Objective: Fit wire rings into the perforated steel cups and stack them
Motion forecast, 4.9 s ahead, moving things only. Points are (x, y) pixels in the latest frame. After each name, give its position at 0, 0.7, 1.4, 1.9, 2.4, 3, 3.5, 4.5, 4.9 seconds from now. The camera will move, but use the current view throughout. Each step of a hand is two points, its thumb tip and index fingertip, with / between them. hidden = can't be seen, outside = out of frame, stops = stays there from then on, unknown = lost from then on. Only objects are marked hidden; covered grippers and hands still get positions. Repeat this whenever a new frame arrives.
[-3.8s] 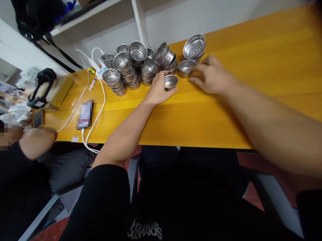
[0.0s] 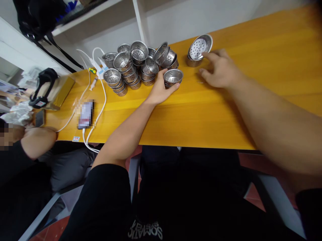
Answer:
perforated steel cup: (173, 78) (177, 76) hidden hidden hidden hidden (179, 83) stops
perforated steel cup: (201, 47) (210, 48) (178, 69) (178, 74) (179, 75) (181, 75) (172, 63) (177, 71) (177, 72)
left hand: (181, 85)/(169, 69) (181, 86)/(179, 74) (183, 82)/(175, 53) (185, 87)/(183, 57) (184, 90)/(186, 61) (188, 89)/(184, 61) (177, 75)/(166, 51) (181, 80)/(174, 67) (180, 81)/(174, 68)
right hand: (199, 70)/(202, 53) (207, 60)/(210, 56) (183, 81)/(183, 75) (185, 85)/(180, 83) (186, 86)/(191, 79) (189, 89)/(194, 80) (198, 88)/(204, 82) (186, 80)/(180, 72) (186, 80)/(182, 69)

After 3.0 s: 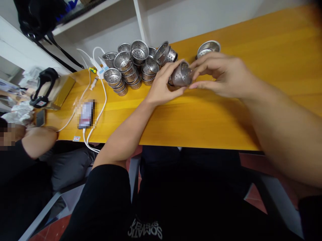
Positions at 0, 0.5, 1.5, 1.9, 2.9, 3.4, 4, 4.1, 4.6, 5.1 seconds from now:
perforated steel cup: (182, 74) (173, 63) (178, 71) (178, 71) (180, 71) hidden hidden hidden hidden (181, 77)
perforated steel cup: (208, 49) (208, 49) (208, 49) (208, 49) (206, 57) (184, 66) (182, 69) (183, 69) (177, 64) (176, 62)
left hand: (189, 89)/(185, 61) (178, 74)/(167, 50) (182, 80)/(175, 67) (181, 81)/(175, 68) (182, 83)/(169, 56) (189, 84)/(185, 49) (185, 84)/(188, 54) (185, 84)/(189, 54) (181, 77)/(171, 47) (177, 72)/(166, 50)
right hand: (190, 89)/(195, 80) (199, 88)/(205, 81) (187, 80)/(181, 71) (187, 80)/(183, 68) (203, 61)/(205, 63) (184, 79)/(181, 79) (190, 80)/(195, 76) (191, 81)/(197, 75) (201, 70)/(208, 64) (193, 79)/(194, 63)

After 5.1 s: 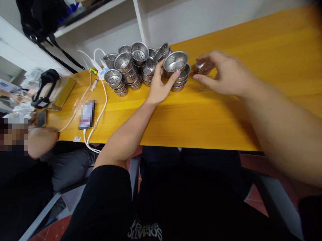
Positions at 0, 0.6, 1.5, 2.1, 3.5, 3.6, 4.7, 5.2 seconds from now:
perforated steel cup: (175, 63) (179, 66) (179, 66) hidden hidden hidden (180, 72) (180, 72)
perforated steel cup: (200, 68) (203, 67) (206, 66) (187, 70) (178, 67) (176, 64) (178, 59) (179, 60)
left hand: (176, 73)/(166, 51) (178, 75)/(173, 59) (178, 82)/(164, 58) (189, 84)/(186, 49) (180, 78)/(169, 47) (177, 76)/(163, 48) (175, 70)/(165, 48) (178, 69)/(170, 53)
right hand: (192, 80)/(193, 65) (191, 76)/(185, 64) (203, 71)/(204, 70) (191, 77)/(191, 74) (215, 60)/(213, 66) (210, 64)/(211, 66) (191, 77)/(189, 51) (192, 75)/(186, 57)

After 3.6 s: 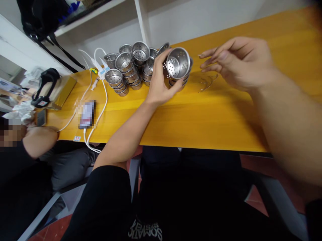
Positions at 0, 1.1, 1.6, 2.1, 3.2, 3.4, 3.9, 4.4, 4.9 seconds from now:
perforated steel cup: (178, 89) (178, 89) (178, 89) (187, 85) (204, 69) stops
perforated steel cup: (180, 84) (180, 84) (180, 84) (189, 78) (207, 62) stops
perforated steel cup: (181, 78) (181, 78) (181, 78) (190, 70) (212, 55) stops
perforated steel cup: hidden (182, 72) (182, 72) (194, 62) (217, 45) stops
perforated steel cup: (178, 64) (180, 59) (180, 60) (197, 51) (223, 30) stops
perforated steel cup: (163, 50) (163, 50) (163, 50) (163, 50) (163, 54) (167, 50) (190, 62) (182, 72) (183, 78)
left hand: (178, 76)/(165, 47) (176, 70)/(166, 48) (179, 69)/(172, 53) (184, 74)/(181, 59) (173, 74)/(172, 64) (174, 73)/(175, 62) (183, 79)/(183, 56) (184, 85)/(184, 60) (181, 87)/(187, 68)
right hand: (212, 64)/(212, 66) (192, 77)/(191, 51) (193, 75)/(188, 57) (190, 79)/(205, 40) (217, 54)/(249, 7) (219, 54)/(251, 4) (189, 80)/(186, 72) (185, 90)/(184, 81) (184, 85)/(192, 83)

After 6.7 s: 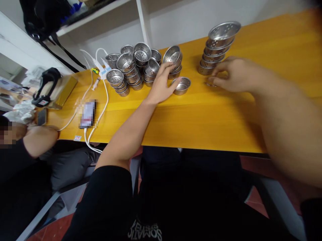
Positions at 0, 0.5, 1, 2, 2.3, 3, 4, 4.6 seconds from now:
perforated steel cup: (172, 56) (190, 70) (187, 73) (181, 74) (180, 75) (181, 79) (181, 79) (184, 82)
perforated steel cup: (176, 68) (176, 68) (176, 68) (176, 68) (176, 68) (176, 68) (172, 63) (170, 66)
left hand: (182, 77)/(179, 67) (190, 83)/(190, 77) (186, 87)/(189, 61) (188, 87)/(186, 62) (187, 83)/(177, 56) (185, 88)/(179, 70) (176, 76)/(175, 69) (178, 73)/(179, 73)
right hand: (208, 80)/(212, 79) (192, 84)/(190, 80) (190, 91)/(183, 86) (188, 83)/(195, 77) (198, 88)/(204, 82) (189, 86)/(186, 81) (190, 85)/(185, 77) (190, 85)/(184, 76)

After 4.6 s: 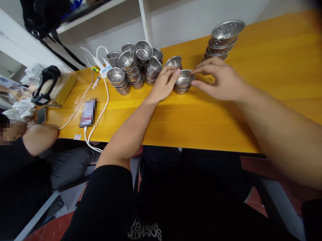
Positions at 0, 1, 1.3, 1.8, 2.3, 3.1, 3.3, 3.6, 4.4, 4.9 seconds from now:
perforated steel cup: (183, 90) (183, 90) (183, 90) (183, 90) (183, 90) (183, 90) (183, 90) (183, 90) (187, 88) (189, 87)
perforated steel cup: (184, 79) (184, 79) (184, 79) (184, 79) (184, 79) (184, 79) (184, 79) (184, 79) (188, 80) (191, 80)
perforated steel cup: (174, 64) (196, 57) (187, 71) (187, 73) (187, 74) (182, 62) (178, 65) (185, 70) (186, 73) (197, 69)
perforated steel cup: hidden (171, 70) hidden hidden hidden hidden hidden hidden hidden (175, 76)
left hand: (180, 71)/(181, 72) (199, 84)/(198, 75) (192, 82)/(185, 56) (186, 86)/(192, 55) (186, 86)/(194, 57) (185, 74)/(175, 49) (183, 76)/(179, 54) (186, 79)/(182, 63) (183, 85)/(179, 67) (174, 86)/(177, 82)
right hand: (192, 84)/(186, 75) (198, 73)/(195, 68) (194, 81)/(190, 76) (193, 87)/(191, 80) (193, 86)/(194, 81) (203, 75)/(205, 70) (203, 90)/(208, 86) (198, 83)/(199, 62) (189, 86)/(188, 75) (195, 82)/(202, 72)

